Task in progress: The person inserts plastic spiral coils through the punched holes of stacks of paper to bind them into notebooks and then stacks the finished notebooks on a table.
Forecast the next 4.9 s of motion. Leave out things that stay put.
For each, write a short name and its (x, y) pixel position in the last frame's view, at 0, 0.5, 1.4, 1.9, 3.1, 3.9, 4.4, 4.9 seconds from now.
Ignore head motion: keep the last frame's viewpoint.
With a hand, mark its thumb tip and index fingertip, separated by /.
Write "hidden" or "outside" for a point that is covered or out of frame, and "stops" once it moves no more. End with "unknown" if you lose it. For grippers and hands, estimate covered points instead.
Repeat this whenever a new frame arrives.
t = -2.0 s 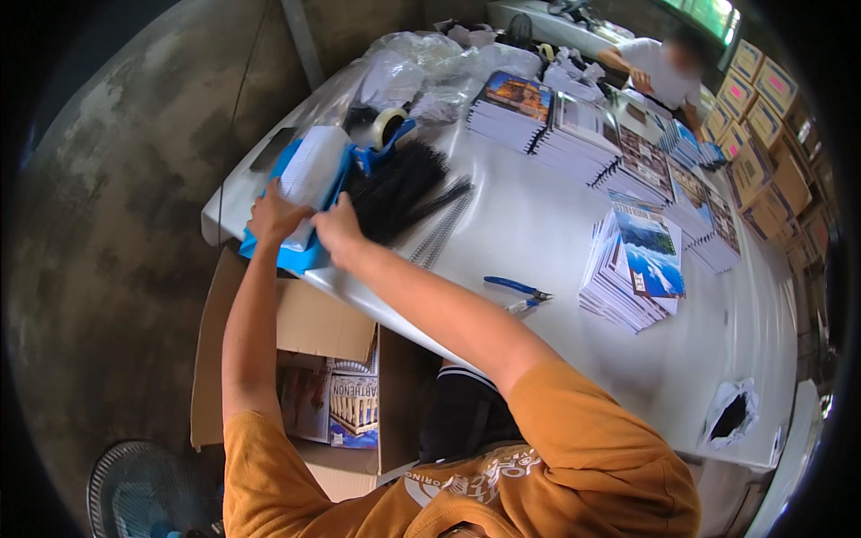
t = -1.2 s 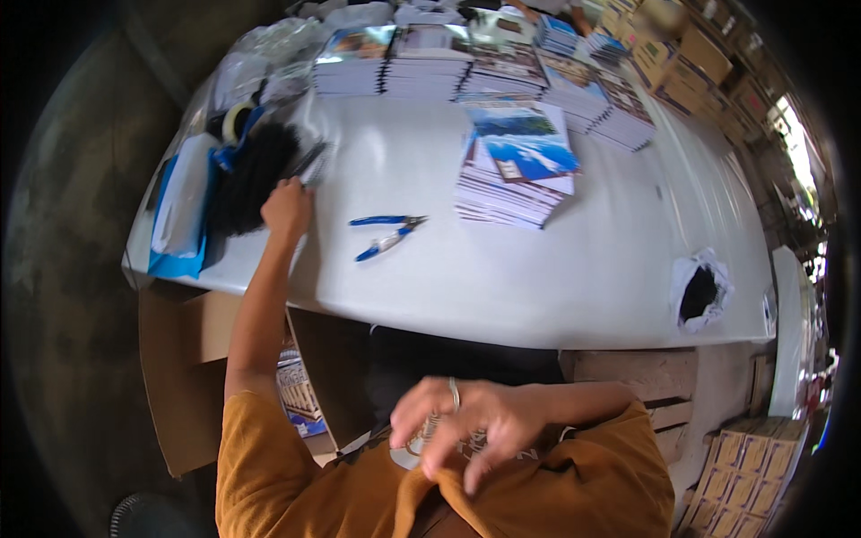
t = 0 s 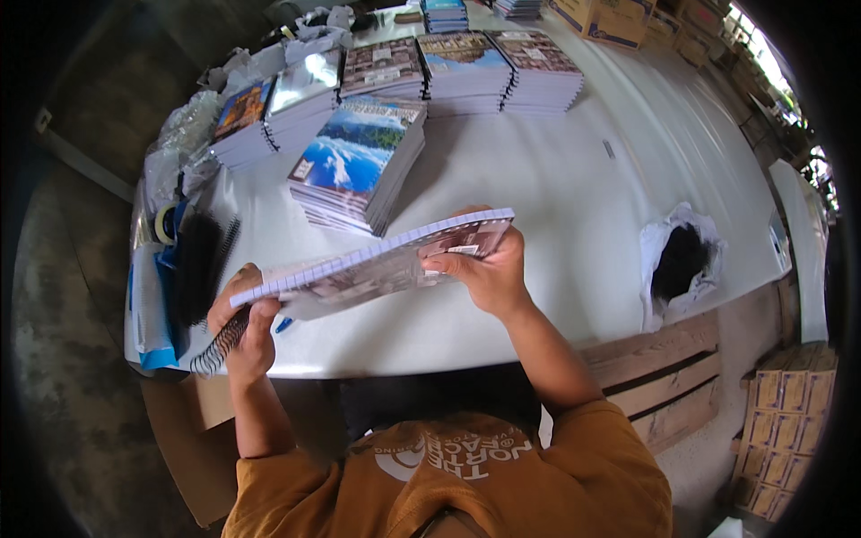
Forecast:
waterfall-cover notebook: (377, 269) (401, 289) (412, 296) (412, 290) (406, 293) (411, 296) (397, 317) (384, 336)
black spiral coil: (222, 343) (311, 339) (336, 297) (282, 296) (285, 301) (284, 284) (279, 292) (272, 287)
left hand: (278, 300)/(274, 286) (361, 313)/(356, 293) (357, 300)/(355, 284) (286, 284)/(300, 289) (310, 262)/(322, 279) (315, 290)/(313, 268) (314, 293)/(309, 276) (360, 351)/(293, 303)
right hand: (424, 271)/(447, 204) (435, 296)/(448, 273) (459, 292)/(453, 269) (458, 289)/(452, 266) (455, 296)/(445, 274) (458, 307)/(448, 284) (449, 324)/(431, 309) (430, 344)/(419, 328)

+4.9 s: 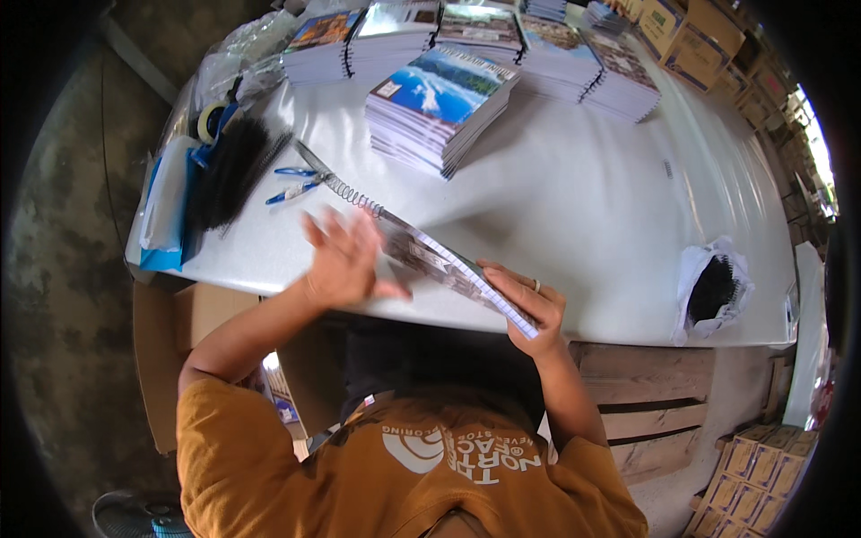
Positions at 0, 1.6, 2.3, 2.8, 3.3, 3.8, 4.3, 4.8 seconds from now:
waterfall-cover notebook: (448, 269) (435, 262) (439, 268) (435, 271) (419, 283) (421, 285) (400, 279) (397, 290)
black spiral coil: (336, 186) (320, 215) (295, 216) (275, 208) (294, 226) (322, 238) (323, 246) (290, 217)
left hand: (406, 285)/(363, 203) (374, 225)/(371, 210) (380, 234)/(381, 221) (371, 248)/(373, 223) (393, 280)/(328, 198) (421, 316)/(360, 230) (430, 368)/(405, 289) (423, 337)/(378, 259)
right hand: (491, 292)/(488, 270) (483, 268)/(480, 240) (479, 273)/(471, 250) (475, 281)/(463, 255) (462, 290)/(445, 268) (452, 294)/(438, 269) (444, 290)/(423, 260) (409, 294)/(397, 258)

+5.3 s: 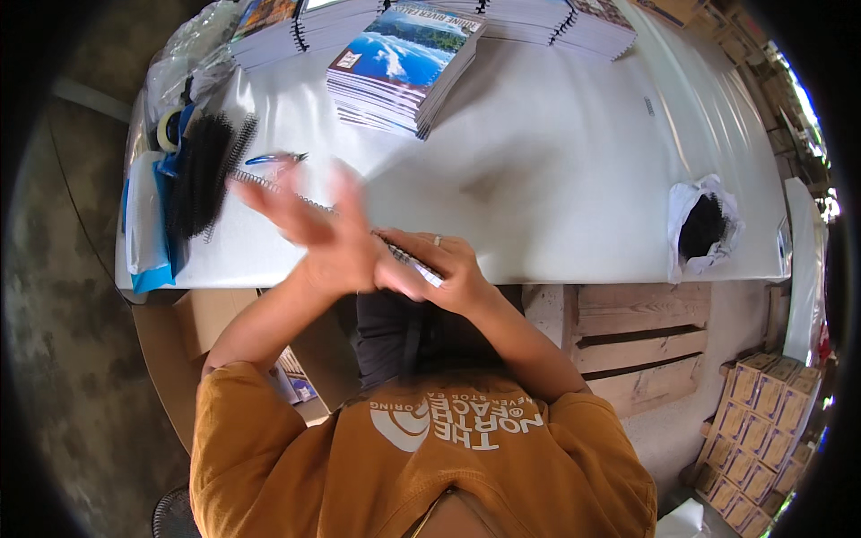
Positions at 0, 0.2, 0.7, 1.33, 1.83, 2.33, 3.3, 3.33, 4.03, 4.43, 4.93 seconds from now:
waterfall-cover notebook: (397, 253) (370, 225) (353, 244) (518, 257) (486, 258) (505, 206) (517, 197) stops
waterfall-cover notebook: (405, 48) (405, 48) (405, 48) (405, 48) (405, 48) (406, 51) (447, 233) (447, 228) (449, 234) (453, 224) (450, 231)
black spiral coil: (316, 206) (335, 201) (352, 229) (536, 208) (530, 230) (536, 168) (546, 157) stops
black spiral coil: hidden hidden hidden hidden hidden hidden hidden hidden (305, 183) (317, 209) (323, 194)
pile of black spiral coils: (204, 172) (204, 172) (204, 172) (204, 172) (204, 172) (204, 172) (215, 186) (223, 186) (229, 194) stops
blue-handled pliers: (278, 161) (278, 161) (278, 161) (278, 161) (278, 161) (278, 161) (292, 171) (299, 176) (337, 228) stops
left hand: (433, 341)/(417, 279) (444, 326)/(423, 249) (461, 334)/(421, 243) (430, 271)/(440, 227) (457, 204)/(450, 195) (398, 90)/(401, 65) (258, 165)/(240, 161) (268, 167)/(250, 164) (308, 185)/(316, 154) (337, 202)/(342, 205) (344, 191)/(348, 188)
right hand: (401, 267)/(387, 229) (408, 260)/(399, 217) (410, 277)/(408, 230) (442, 302)/(440, 211) (476, 219)/(487, 202) (479, 203)/(495, 159) (486, 259)/(485, 227) (487, 260)/(486, 228) (504, 247)/(502, 217) (502, 239)/(501, 213) (497, 248)/(496, 225)

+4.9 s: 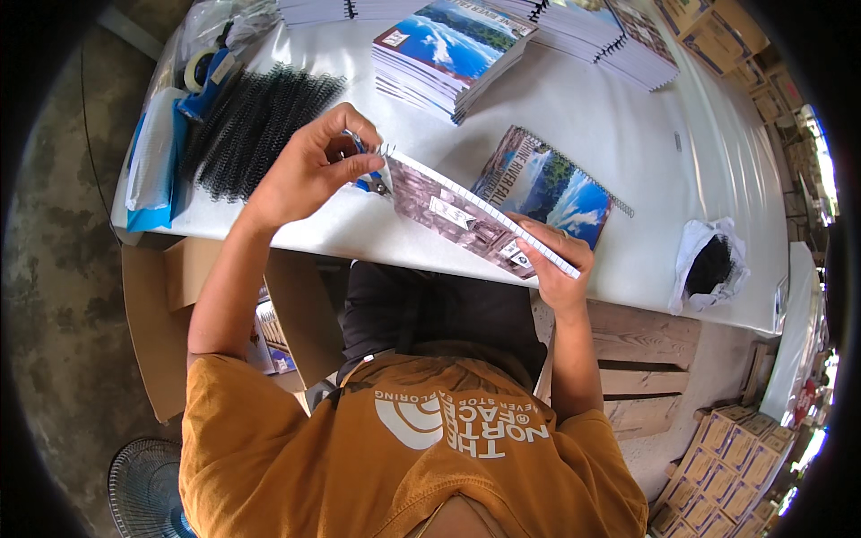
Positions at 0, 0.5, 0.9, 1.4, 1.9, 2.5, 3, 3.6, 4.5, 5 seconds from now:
waterfall-cover notebook: (471, 218) (466, 230) (464, 227) (451, 253) (453, 251) (488, 215) (488, 215) (454, 253) stops
black spiral coil: (352, 151) (338, 163) (339, 155) (331, 172) (328, 182) (345, 140) (368, 126) (332, 175) (392, 194) (376, 182)
left hand: (376, 151)/(379, 151) (374, 178)/(391, 142) (378, 168)/(394, 137) (409, 241)/(341, 141) (384, 155)/(393, 143) (419, 153)/(412, 144) (417, 142)/(416, 131) (403, 209)/(350, 108) (458, 240)/(388, 150) (469, 309)/(491, 254)
right hand: (517, 244)/(521, 220) (513, 252)/(506, 228) (509, 255)/(504, 231) (477, 281)/(480, 256) (489, 279)/(488, 254) (534, 239)/(534, 217) (533, 239)/(534, 216) (487, 274)/(485, 246) (461, 273)/(459, 248) (459, 269)/(463, 238)

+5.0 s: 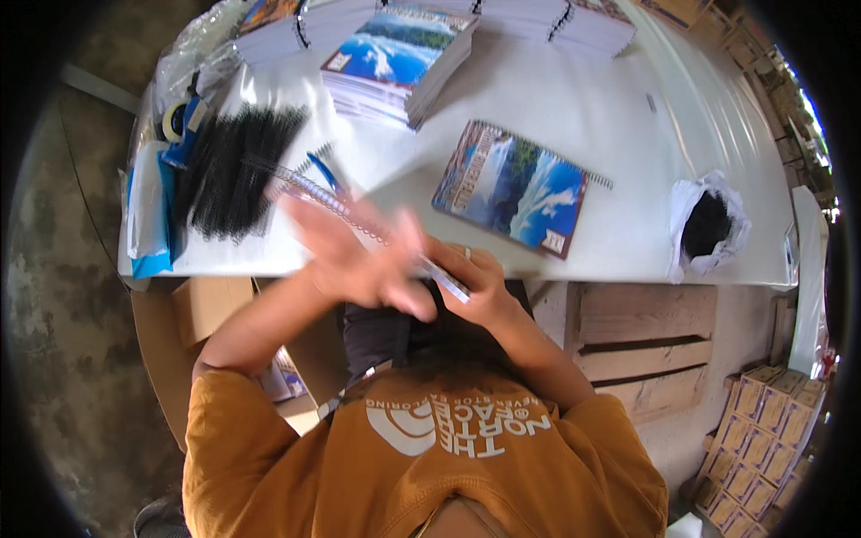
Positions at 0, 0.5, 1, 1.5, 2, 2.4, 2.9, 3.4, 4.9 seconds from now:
waterfall-cover notebook: (410, 258) (391, 208) (462, 263) (480, 247) (516, 195) (537, 170) (528, 167) stops
waterfall-cover notebook: (398, 47) (398, 47) (398, 47) (398, 47) (398, 47) (398, 47) (434, 127) (448, 218) (463, 213)
black spiral coil: (330, 202) (388, 190) (509, 217) (517, 226) (484, 237) (500, 202) (486, 196) stops
black spiral coil: (303, 168) (303, 168) (303, 168) (303, 168) (303, 168) (303, 168) (303, 168) hidden (298, 192)
left hand: (445, 309)/(433, 251) (445, 350)/(443, 283) (428, 195)/(436, 178) (427, 194)/(425, 147) (447, 209)/(429, 177) (469, 190)/(468, 162) (428, 195)/(438, 166) (362, 197)/(311, 141) (312, 161)/(326, 160)
right hand: (429, 271)/(420, 240) (430, 262)/(436, 210) (459, 202)/(463, 195) (491, 200)/(505, 183) (541, 262)/(584, 241) (546, 241)/(580, 218) (479, 273)/(530, 190) (508, 242)/(500, 217) (509, 234)/(506, 207)

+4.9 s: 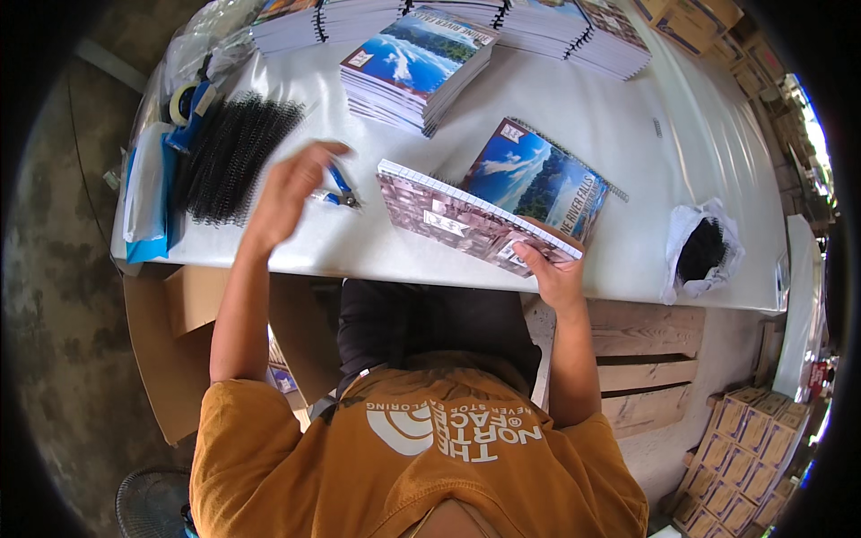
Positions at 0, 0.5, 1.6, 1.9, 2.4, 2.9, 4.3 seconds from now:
waterfall-cover notebook: (471, 223) (472, 219) (463, 244) (426, 263) (432, 278) (443, 279) (431, 272)
black spiral coil: (309, 188) (350, 178) (354, 182) (311, 189) (345, 220) (324, 204) (360, 205)
left hand: (327, 158)/(339, 159) (361, 167)/(361, 193) (404, 214)/(339, 105) (392, 256)/(321, 170) (392, 288)/(303, 205) (407, 340)/(387, 272) (440, 333)/(419, 247)
right hand: (517, 248)/(516, 221) (519, 241)/(518, 217) (505, 263)/(493, 243) (472, 289)/(463, 268) (457, 305)/(456, 282) (457, 291)/(455, 265) (429, 283)/(429, 246)

